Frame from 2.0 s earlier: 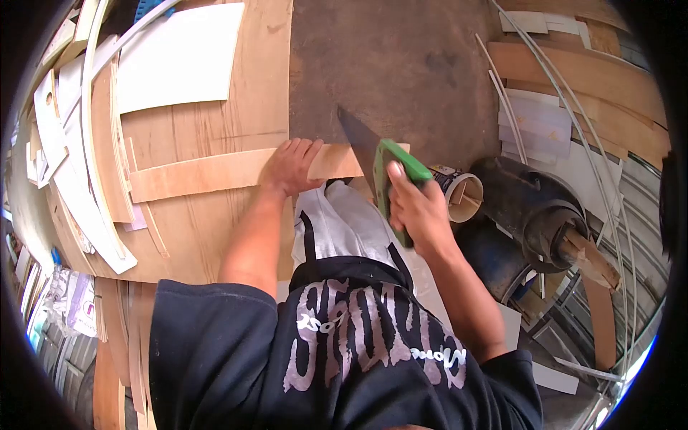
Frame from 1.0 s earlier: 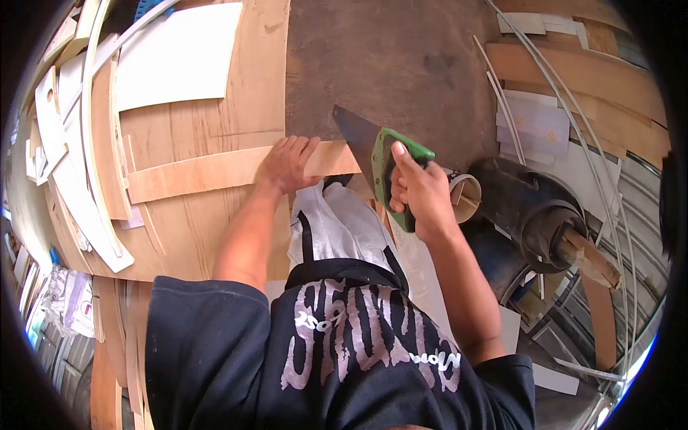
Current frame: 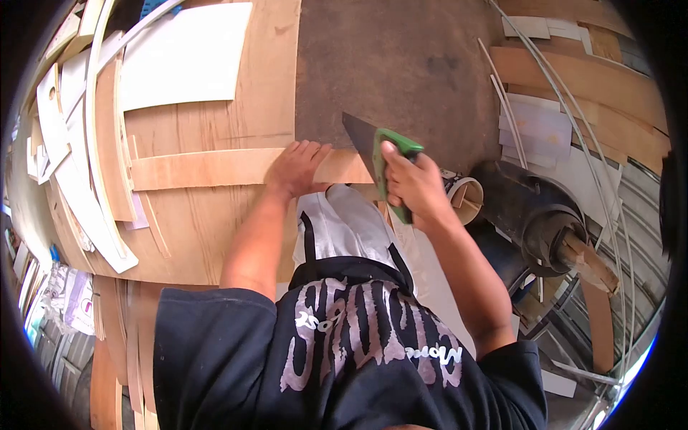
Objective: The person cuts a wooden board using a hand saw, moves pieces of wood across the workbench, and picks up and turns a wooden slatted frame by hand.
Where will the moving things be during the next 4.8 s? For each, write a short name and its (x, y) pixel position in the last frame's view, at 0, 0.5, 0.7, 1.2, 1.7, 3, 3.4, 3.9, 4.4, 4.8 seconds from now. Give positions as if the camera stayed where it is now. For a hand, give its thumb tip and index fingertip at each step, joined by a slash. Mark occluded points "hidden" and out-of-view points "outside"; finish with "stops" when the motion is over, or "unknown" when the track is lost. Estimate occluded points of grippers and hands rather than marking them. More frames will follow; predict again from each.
hand saw with green handle: (376, 152) (371, 135) (383, 153) (393, 160) (387, 150) (392, 163) (386, 171) (380, 179) (373, 183) (378, 190)
long thin plywood board: (271, 166) (273, 169) (271, 170) (274, 170) (273, 169) (274, 172) (272, 177) (265, 179) stops
left hand: (324, 185)/(328, 147) (327, 180)/(325, 142) (327, 179)/(327, 142) (327, 179)/(326, 140) (326, 177)/(325, 138) (304, 185)/(289, 151) (297, 194)/(283, 160) (290, 196)/(274, 162) (298, 161)/(293, 136) (297, 161)/(294, 136)
right hand: (386, 144)/(393, 169) (381, 131)/(392, 155) (402, 150)/(411, 179) (414, 155)/(414, 179) (402, 142)/(411, 169) (409, 158)/(416, 184) (405, 170)/(411, 195) (401, 177)/(406, 203) (395, 180)/(400, 206) (402, 181)/(410, 212)

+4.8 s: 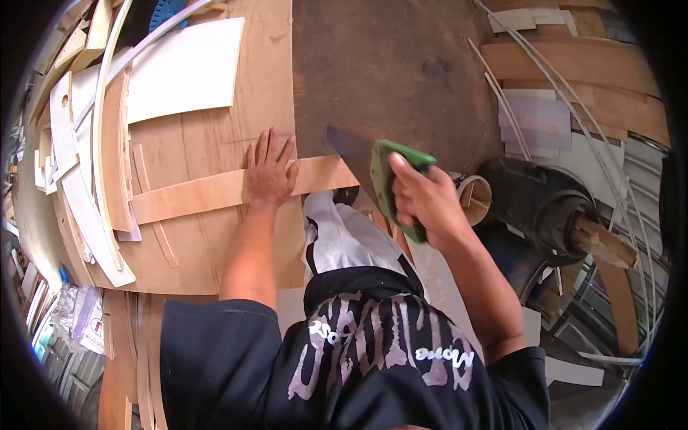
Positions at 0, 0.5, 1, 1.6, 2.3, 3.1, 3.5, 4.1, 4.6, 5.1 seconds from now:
hand saw with green handle: (373, 166) (372, 172) (357, 164) (345, 142) (342, 138) (343, 141) (365, 168) (361, 159) (337, 142) (379, 192)
right hand: (396, 154)/(409, 185) (408, 156)/(419, 185) (374, 151)/(386, 176) (358, 128)/(365, 147) (351, 135)/(360, 159) (359, 126)/(369, 145) (392, 161)/(402, 187) (384, 142)/(394, 165) (342, 132)/(356, 150) (419, 189)/(431, 220)

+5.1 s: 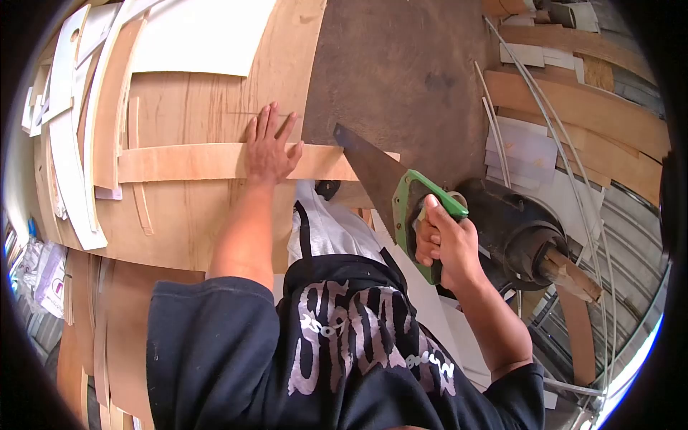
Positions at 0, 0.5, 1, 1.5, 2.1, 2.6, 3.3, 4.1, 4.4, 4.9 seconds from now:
hand saw with green handle: (393, 190) (356, 143) (368, 163) (386, 169) (365, 147) (391, 185) (367, 161) (353, 140) (354, 142) (392, 203)
right hand: (431, 194)/(437, 224) (370, 136)/(379, 154) (398, 161)/(414, 190) (410, 157)/(428, 181) (385, 142)/(398, 159) (415, 192)/(422, 212) (386, 163)/(397, 183) (365, 142)/(377, 157) (363, 146)/(369, 162) (441, 221)/(444, 243)

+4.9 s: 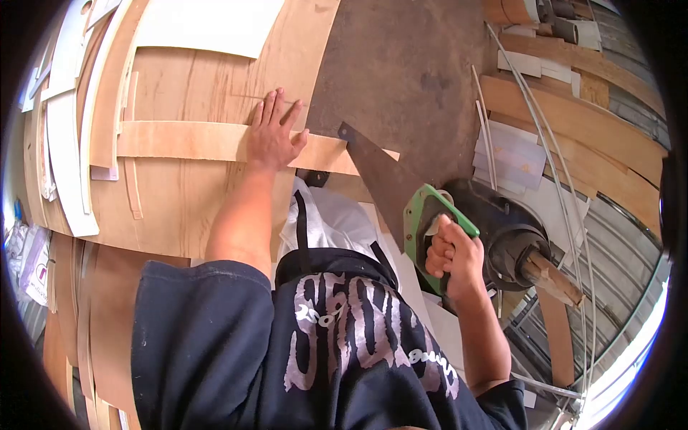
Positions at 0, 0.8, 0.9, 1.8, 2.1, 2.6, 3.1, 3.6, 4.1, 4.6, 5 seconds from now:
hand saw with green handle: (399, 197) (361, 132) (363, 140) (364, 144) (367, 134) (370, 146) (403, 192) (361, 131) (378, 162) (391, 184) (366, 148)
left hand: (304, 129)/(300, 99) (304, 128)/(301, 98) (302, 128)/(299, 98) (302, 129)/(298, 100) (302, 131)/(296, 100) (312, 176)/(308, 128) (309, 168)/(308, 130) stops
right hand: (445, 216)/(447, 238) (374, 139)/(381, 155) (377, 150)/(384, 166) (380, 161)/(383, 173) (378, 152)/(383, 163) (381, 155)/(386, 168) (439, 212)/(440, 231) (377, 135)/(383, 147) (400, 174)/(406, 190) (435, 196)/(443, 221) (384, 164)/(389, 178)

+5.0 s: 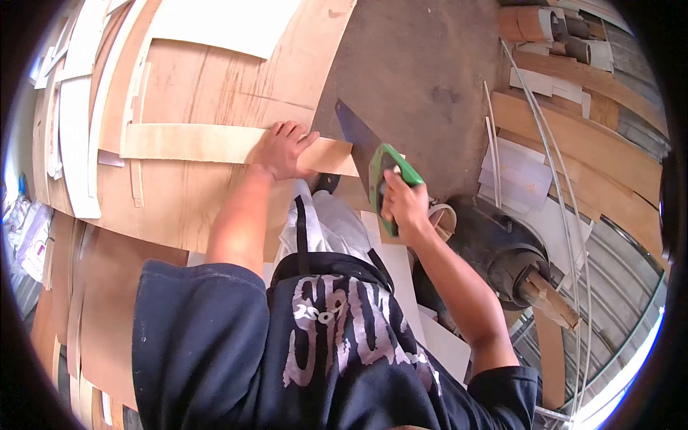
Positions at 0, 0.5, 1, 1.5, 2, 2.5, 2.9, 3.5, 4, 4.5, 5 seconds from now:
hand saw with green handle: (370, 156) (357, 126) (400, 212) (364, 143) (365, 148) (375, 171) (356, 129) (414, 170) (395, 171) (388, 153) (405, 154)
left hand: (311, 174)/(315, 135) (310, 174)/(315, 135) (311, 173)/(316, 133) (311, 175)/(316, 135) (313, 176)/(317, 134) (312, 175)/(317, 137) (316, 166)/(310, 129) (319, 177)/(317, 137) (317, 163)/(308, 140) (335, 181)/(326, 165) (361, 186)/(352, 173)
right hand: (387, 173)/(391, 187) (367, 137)/(367, 153) (435, 243)/(438, 263) (381, 157)/(384, 171) (377, 167)/(381, 184) (394, 193)/(396, 208) (365, 168)/(369, 181) (428, 268)/(420, 281) (387, 238)/(389, 245) (401, 224)/(402, 219) (434, 218)/(436, 215)

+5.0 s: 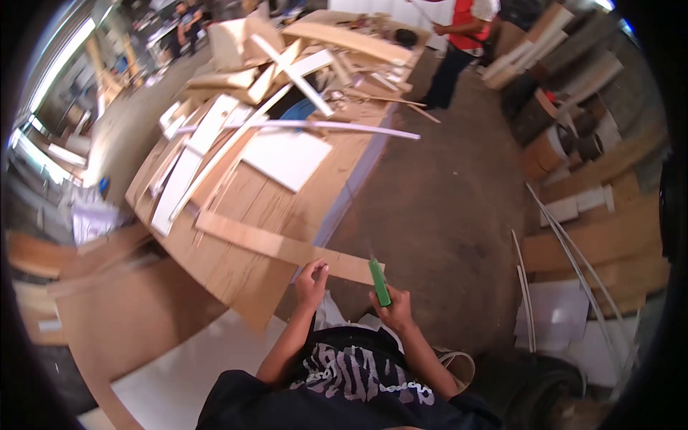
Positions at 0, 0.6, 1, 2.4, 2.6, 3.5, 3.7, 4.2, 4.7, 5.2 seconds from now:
hand saw with green handle: (373, 262) (310, 205) (297, 192) (287, 184) stops
long thin plywood board: (292, 252) (275, 248) (275, 248) (283, 240) (282, 241) (288, 240) (286, 232) (267, 204) (269, 193) (269, 193)
left hand: (325, 268)/(322, 260) (276, 247)/(276, 245) (270, 234)/(270, 233) (289, 279)/(285, 276) (282, 256)/(277, 250) (288, 244)/(280, 238) (281, 240)/(272, 233) (286, 232)/(278, 227) (306, 194)/(300, 191) (304, 162)/(299, 159)
right hand: (372, 294)/(378, 295) (324, 243)/(328, 239) (311, 223)/(306, 218) (336, 262)/(327, 237) (336, 253)/(328, 230) (342, 227)/(325, 211) (334, 216)/(314, 199) (306, 180)/(293, 169) (333, 181)/(328, 172) (359, 157)/(358, 154)

